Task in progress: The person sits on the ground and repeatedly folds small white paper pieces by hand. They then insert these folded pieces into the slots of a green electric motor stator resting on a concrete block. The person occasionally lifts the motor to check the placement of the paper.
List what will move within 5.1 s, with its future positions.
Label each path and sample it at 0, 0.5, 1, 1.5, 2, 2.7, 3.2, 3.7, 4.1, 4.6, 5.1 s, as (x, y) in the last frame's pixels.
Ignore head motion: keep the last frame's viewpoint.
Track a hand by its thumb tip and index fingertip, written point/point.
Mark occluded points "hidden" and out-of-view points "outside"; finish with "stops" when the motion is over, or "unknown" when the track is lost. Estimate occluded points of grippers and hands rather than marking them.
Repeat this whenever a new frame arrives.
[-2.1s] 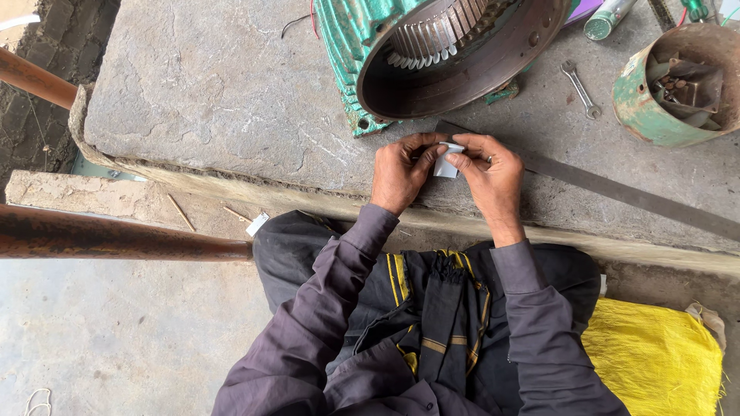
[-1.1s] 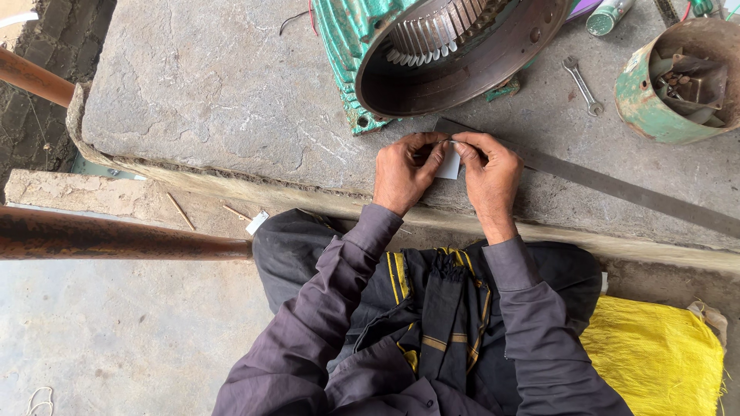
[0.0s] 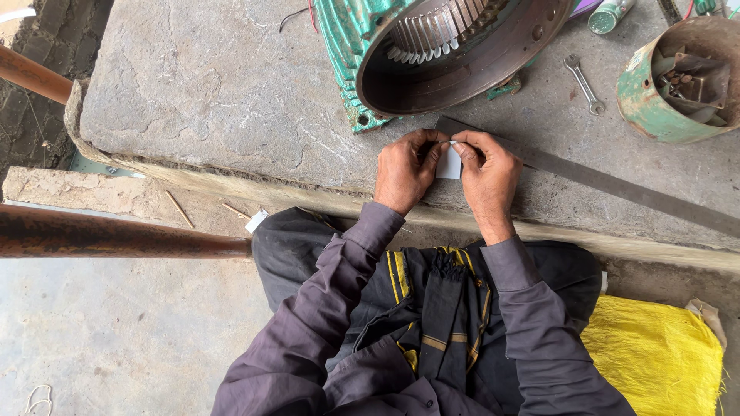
small white paper piece: (450, 163) (449, 161) (448, 163) (447, 161) (451, 160) (450, 162) (454, 159) (452, 164) (449, 170) (452, 223) (461, 312)
left hand: (446, 146)/(442, 137) (446, 145)/(442, 137) (443, 145)/(441, 138) (436, 142)/(439, 135) (445, 141)/(437, 139) (445, 148)/(441, 142) (444, 148)/(442, 143) (441, 149)/(439, 146) (440, 156)/(438, 155) (443, 207)/(449, 204) (450, 314)/(445, 299)
right hand: (454, 142)/(458, 136) (455, 140)/(458, 135) (455, 141)/(457, 138) (457, 142)/(457, 138) (460, 140)/(459, 136) (459, 140)/(457, 137) (466, 129)/(459, 140) (460, 140)/(456, 144) (455, 153)/(453, 153) (464, 201)/(456, 198) (480, 305)/(477, 298)

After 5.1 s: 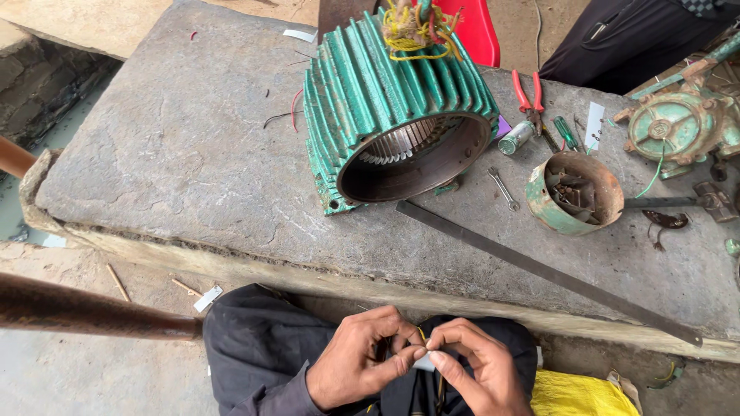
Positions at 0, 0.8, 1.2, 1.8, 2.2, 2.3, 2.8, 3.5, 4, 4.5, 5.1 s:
small white paper piece: (424, 362) (418, 413) (419, 404) (427, 413) (414, 406) (416, 377) (408, 338) (412, 226) stops
left hand: (418, 360)/(413, 347) outside/(407, 403) (402, 404)/(406, 392) outside/(405, 406) (411, 399)/(405, 389) (409, 383)/(402, 363) (404, 330)/(405, 313) (414, 208)/(412, 203) (409, 214)/(409, 204) stops
right hand: (438, 356)/(434, 352) (434, 408)/(441, 397) (436, 394)/(437, 382) (440, 411)/(443, 407) (435, 395)/(439, 392) (439, 370)/(442, 369) (427, 351)/(425, 326) (421, 213)/(422, 211) stops

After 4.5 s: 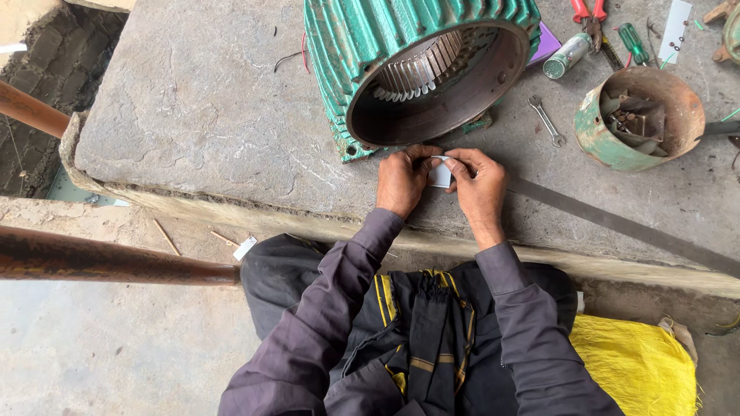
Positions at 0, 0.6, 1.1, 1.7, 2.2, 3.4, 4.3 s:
left hand: (436, 158)/(436, 149) (437, 161)/(434, 152) (433, 161)/(432, 155) (440, 162)/(440, 159) (442, 167)/(443, 164) (437, 170)/(435, 164) (436, 168)/(436, 158)

